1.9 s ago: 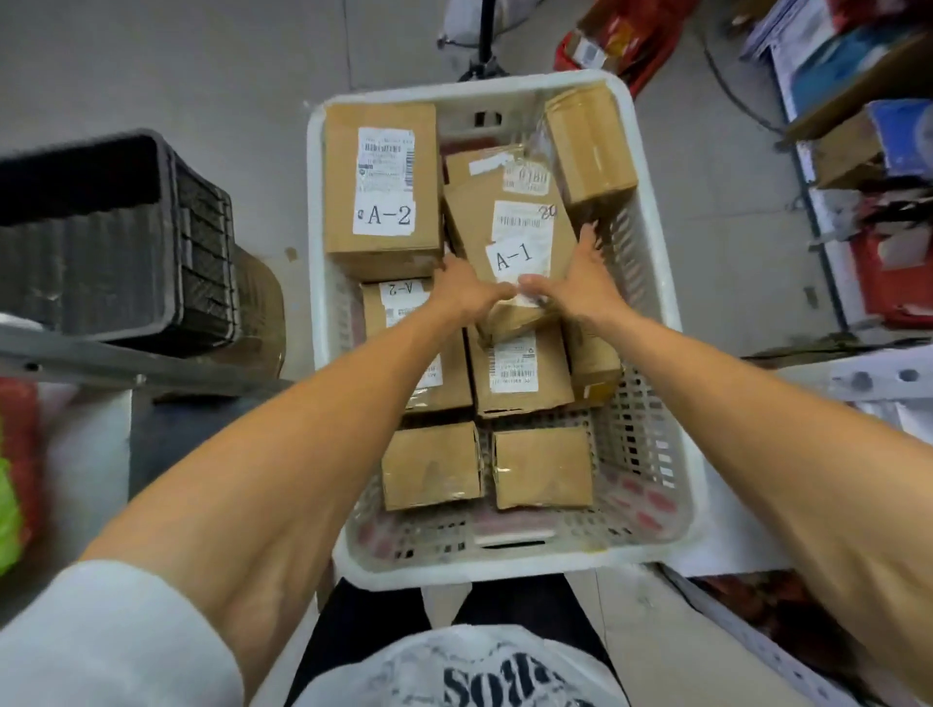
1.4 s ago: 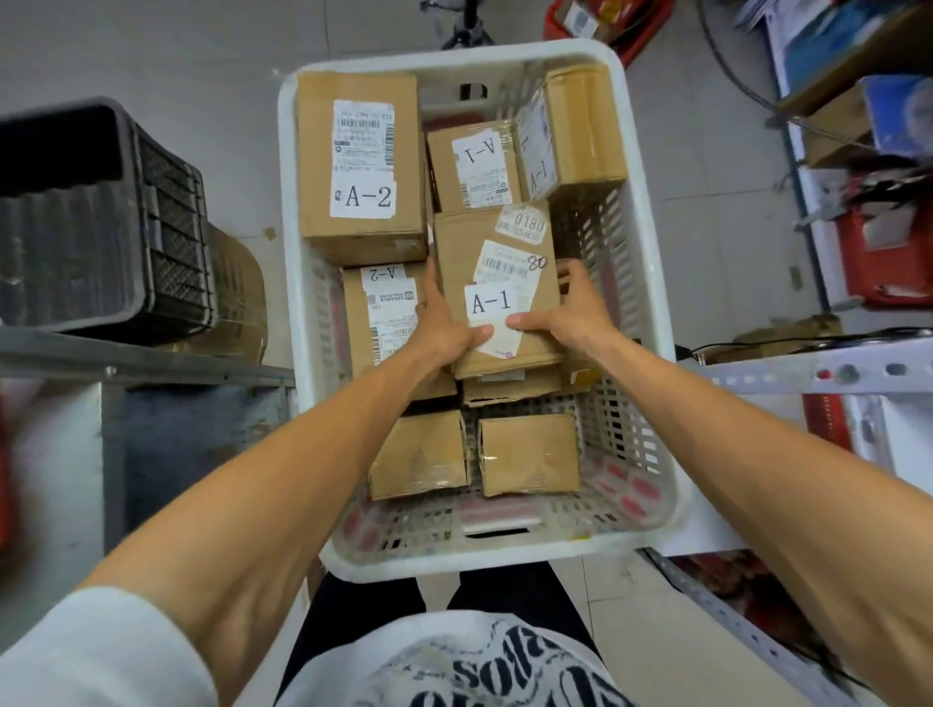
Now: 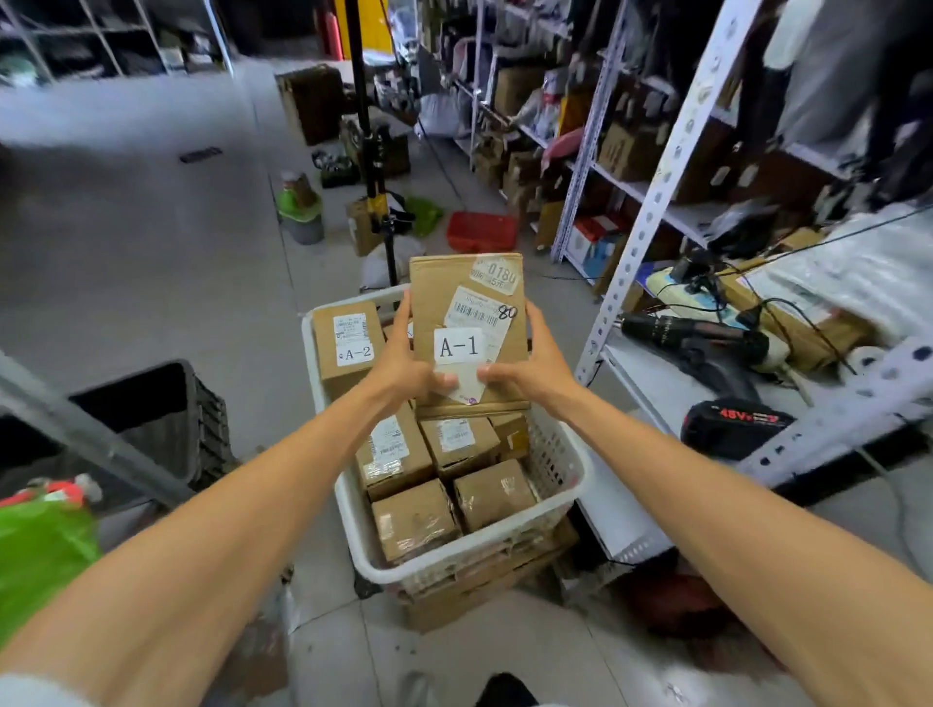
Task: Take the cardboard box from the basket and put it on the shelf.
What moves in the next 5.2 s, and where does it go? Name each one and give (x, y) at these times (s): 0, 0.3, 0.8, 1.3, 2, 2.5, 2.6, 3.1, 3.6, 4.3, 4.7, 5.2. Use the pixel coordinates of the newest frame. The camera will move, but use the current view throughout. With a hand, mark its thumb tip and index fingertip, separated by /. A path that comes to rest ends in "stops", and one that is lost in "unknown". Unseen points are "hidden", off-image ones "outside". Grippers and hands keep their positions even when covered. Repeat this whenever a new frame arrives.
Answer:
A-1 cardboard box with 0180 sticker: (468, 332) (513, 374) (679, 557) outside hidden hidden hidden hidden hidden hidden hidden hidden
left hand: (451, 390)/(409, 296) (493, 436)/(442, 315) (638, 624)/(569, 446) outside unknown
right hand: (482, 375)/(515, 303) (521, 424)/(566, 331) (670, 600)/(739, 469) outside unknown

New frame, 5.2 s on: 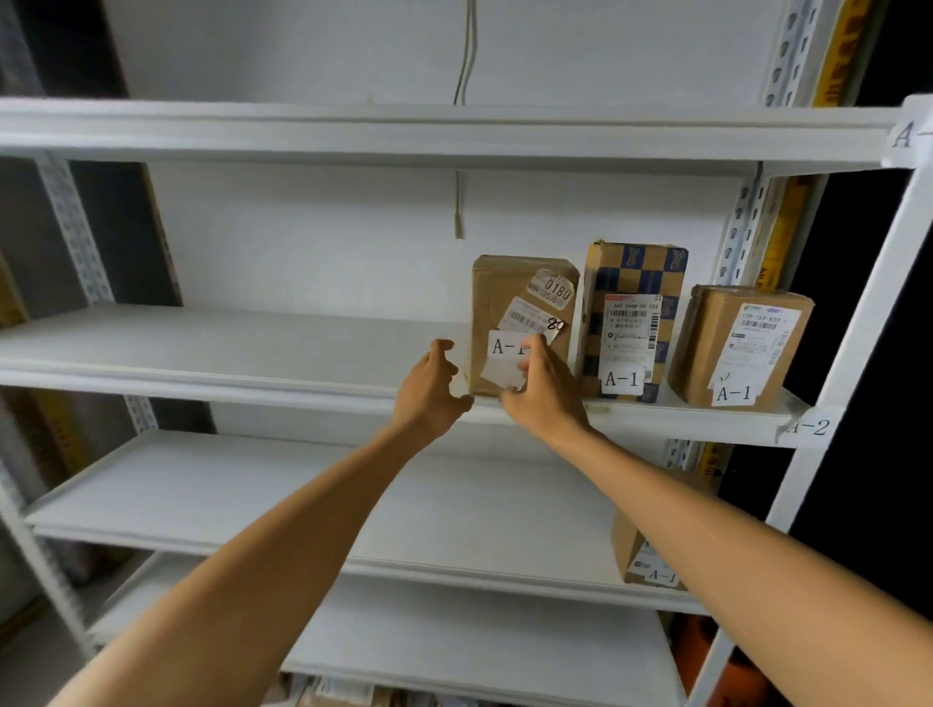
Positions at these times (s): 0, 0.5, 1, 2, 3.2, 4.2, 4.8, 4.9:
left hand: (476, 399)/(447, 343) (106, 643)/(101, 594) outside unknown
right hand: (500, 390)/(517, 354) (179, 603)/(168, 536) outside unknown

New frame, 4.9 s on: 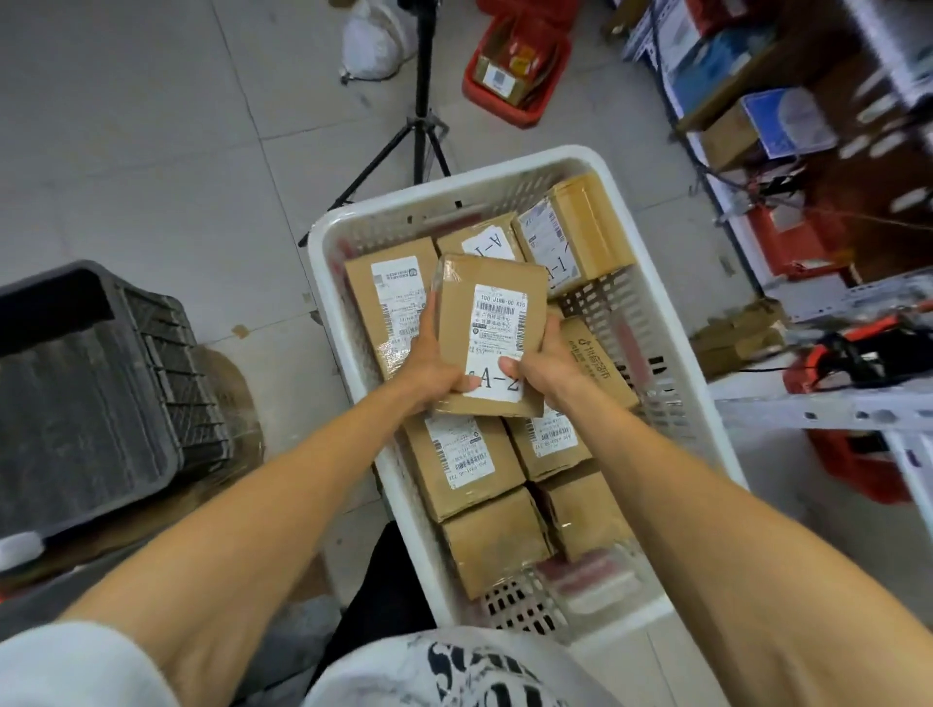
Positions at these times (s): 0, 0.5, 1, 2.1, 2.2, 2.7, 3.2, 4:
A-2 cardboard box: (490, 335) (532, 398) (793, 593) outside outside outside outside outside
left hand: (476, 385)/(430, 293) (545, 475)/(474, 355) (820, 699)/(792, 521) outside outside outside outside unknown
right hand: (503, 369)/(532, 314) (549, 446)/(584, 372) (806, 680)/(886, 585) outside outside outside outside unknown

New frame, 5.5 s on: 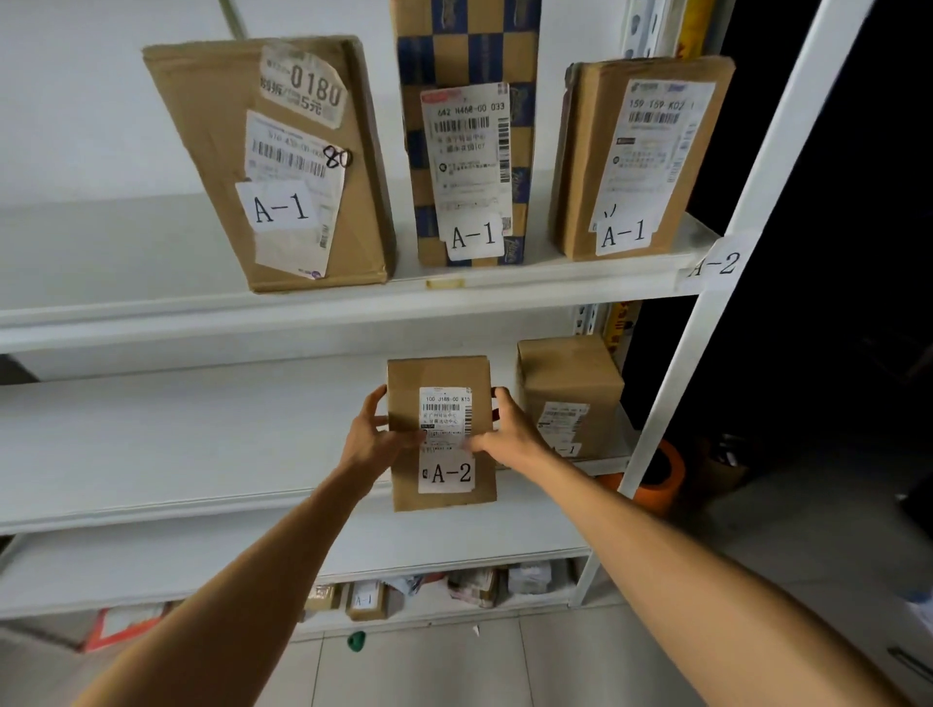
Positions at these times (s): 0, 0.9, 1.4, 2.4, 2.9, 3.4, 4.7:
A-2 cardboard box: (442, 431) (425, 408) (437, 411) (453, 411) stops
left hand: (434, 437)/(393, 387) (400, 444)/(384, 394) (418, 455)/(398, 397) (425, 449)/(420, 399) (428, 453)/(432, 393) (432, 453)/(431, 391) (422, 446)/(400, 383)
right hand: (461, 447)/(480, 401) (450, 444)/(481, 392) (465, 447)/(481, 411) (476, 438)/(505, 382) (480, 436)/(513, 377) (478, 435)/(516, 376) (478, 435)/(509, 366)

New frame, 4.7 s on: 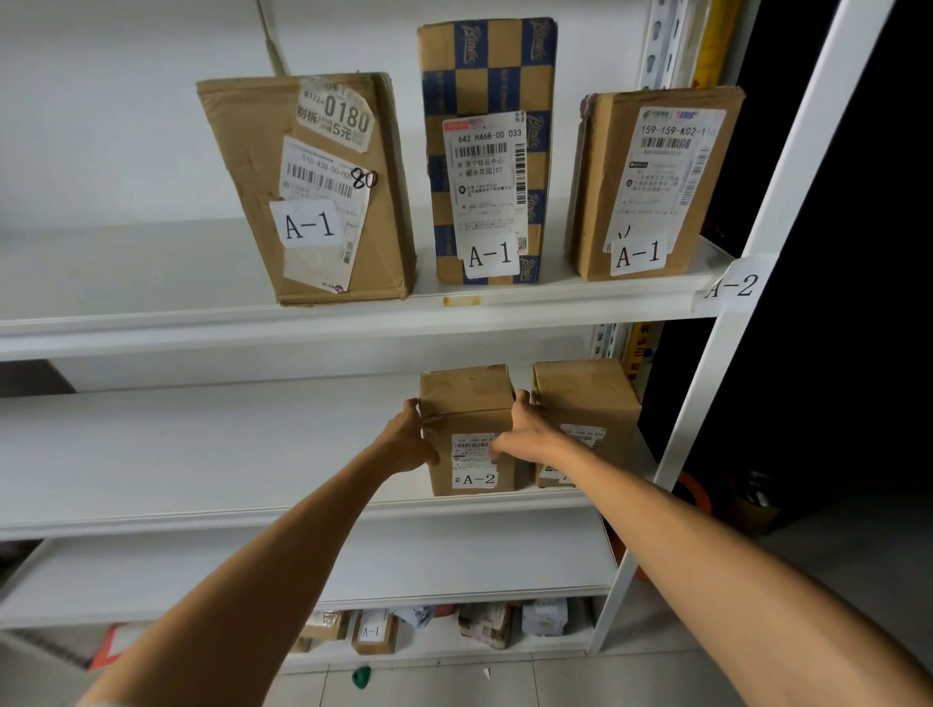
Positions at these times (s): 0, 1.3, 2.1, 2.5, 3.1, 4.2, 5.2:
left hand: (435, 464)/(416, 401) (456, 510)/(457, 457) (309, 515)/(314, 468) (39, 649)/(49, 592) unknown
right hand: (491, 454)/(524, 387) (513, 504)/(520, 469) (364, 504)/(382, 447) (97, 607)/(125, 532) outside unknown

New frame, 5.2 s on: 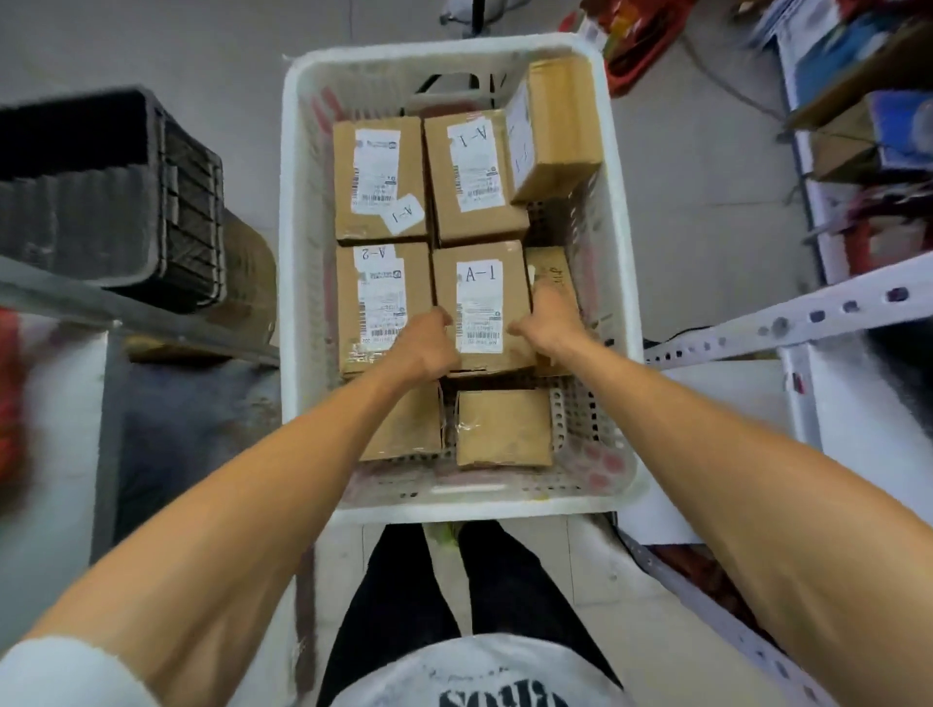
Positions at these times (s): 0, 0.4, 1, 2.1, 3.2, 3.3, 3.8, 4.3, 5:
A-1 cardboard box with straight white label: (483, 306) (482, 307) (491, 310) (392, 139) outside outside hidden hidden hidden
left hand: (452, 359)/(447, 315) (466, 340)/(443, 307) (479, 350)/(445, 307) (368, 229)/(271, 105) unknown
right hand: (503, 328)/(520, 294) (484, 328)/(525, 288) (510, 325)/(532, 294) (414, 254)/(484, 11) unknown

